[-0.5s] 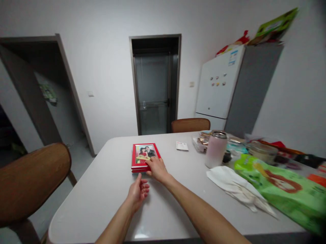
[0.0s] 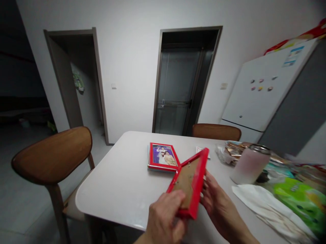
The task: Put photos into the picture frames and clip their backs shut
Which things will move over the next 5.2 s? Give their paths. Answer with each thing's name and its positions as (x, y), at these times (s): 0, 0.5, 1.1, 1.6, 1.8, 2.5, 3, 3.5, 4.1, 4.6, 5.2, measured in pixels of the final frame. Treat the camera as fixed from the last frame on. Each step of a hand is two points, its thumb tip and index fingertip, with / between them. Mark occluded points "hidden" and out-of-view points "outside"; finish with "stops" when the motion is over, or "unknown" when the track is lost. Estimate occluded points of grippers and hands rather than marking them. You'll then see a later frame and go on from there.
red picture frame (red-dress couple): (188, 183) (172, 217) (169, 214) (169, 209) (168, 209) (167, 209) (169, 213) (170, 210) (177, 208) (181, 210) (178, 205)
brown frame backing board: (187, 183) (171, 215) (167, 210) (165, 207) (164, 206) (166, 205) (166, 201) (124, 200) (121, 196) stops
photo of couple in red dress and dark suit: hidden hidden hidden hidden hidden hidden hidden (170, 210) (173, 201) (149, 203) (153, 183)
left hand: (186, 215)/(188, 195) outside (150, 208)/(150, 189) (149, 209)/(150, 190) (149, 209)/(150, 189) (149, 208)/(150, 189) (155, 200)/(152, 190) (117, 188)/(117, 188) (194, 240)/(198, 206) (130, 214)/(131, 198) (149, 208)/(152, 188)
right hand: (205, 176)/(196, 166) (191, 212)/(186, 193) (185, 202)/(179, 198) (158, 191)/(156, 191) (164, 184)/(163, 183) (170, 226)/(166, 219) (174, 212)/(168, 197) (190, 203)/(188, 187) (190, 195)/(189, 181) (196, 199)/(195, 191) (162, 183)/(158, 177)

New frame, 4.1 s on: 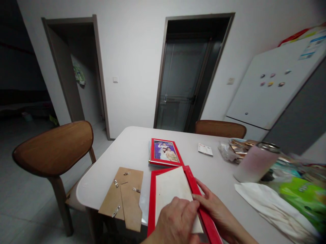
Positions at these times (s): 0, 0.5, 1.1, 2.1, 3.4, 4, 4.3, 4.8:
brown frame backing board: (124, 195) (124, 195) (124, 195) (124, 195) (127, 189) (180, 198) (179, 197) (177, 198)
photo of couple in red dress and dark suit: (174, 195) (150, 197) (154, 178) (184, 201) (179, 200) hidden hidden hidden
left hand: (195, 235)/(201, 203) (130, 207)/(132, 192) (150, 203)/(153, 183) (167, 239)/(171, 207) (113, 210)/(117, 196) (174, 226)/(176, 215) (176, 229)/(173, 217) outside/(178, 220)
right hand: (192, 190)/(191, 177) (197, 194)/(197, 186) (164, 179)/(160, 172) (192, 187)/(184, 178) (130, 212)/(130, 190) (201, 223)/(191, 204) (198, 222)/(189, 203) (193, 195)/(188, 195)

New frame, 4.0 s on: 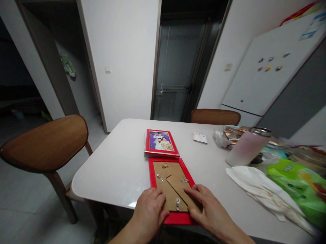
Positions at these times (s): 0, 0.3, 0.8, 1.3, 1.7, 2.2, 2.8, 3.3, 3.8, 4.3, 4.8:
red picture frame (red-dress couple): (172, 186) (172, 186) (172, 186) (172, 186) (172, 186) (172, 186) (172, 186) (172, 194) (192, 197) (175, 200) (189, 199)
brown frame backing board: (172, 184) (172, 184) (170, 185) (170, 185) (170, 185) (170, 185) (170, 185) (170, 194) (189, 196) hidden hidden
photo of couple in red dress and dark suit: hidden hidden hidden hidden hidden hidden hidden hidden hidden (174, 198) (189, 197)
left hand: (167, 210)/(168, 201) (169, 213)/(166, 202) (175, 226)/(171, 205) (173, 226)/(170, 204) (170, 226)/(168, 207) (167, 235)/(165, 210) (166, 236)/(165, 210) (170, 239)/(167, 207) outside/(179, 224) (159, 230)/(150, 193) outside/(169, 193)
right hand: (192, 205)/(183, 189) (189, 205)/(182, 189) (186, 181)/(182, 181) (188, 181)/(183, 183) (172, 202)/(169, 205) (166, 198)/(163, 203) (162, 170)/(161, 171) (168, 160)/(169, 165) (188, 199)/(176, 192) (190, 186)/(187, 175) (206, 193)/(201, 180)

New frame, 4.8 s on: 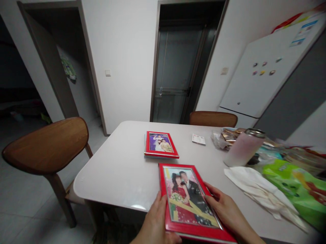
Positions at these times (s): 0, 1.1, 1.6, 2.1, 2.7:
red picture frame (red-dress couple): (188, 199) (210, 172) stops
red picture frame (purple photo): (161, 144) (162, 142) (165, 158) (171, 189) (159, 188)
photo of couple in red dress and dark suit: (188, 197) (210, 171) stops
left hand: outside/(169, 193) (164, 177)/(157, 167) unknown
right hand: (204, 193)/(200, 181) (175, 148)/(178, 150) unknown

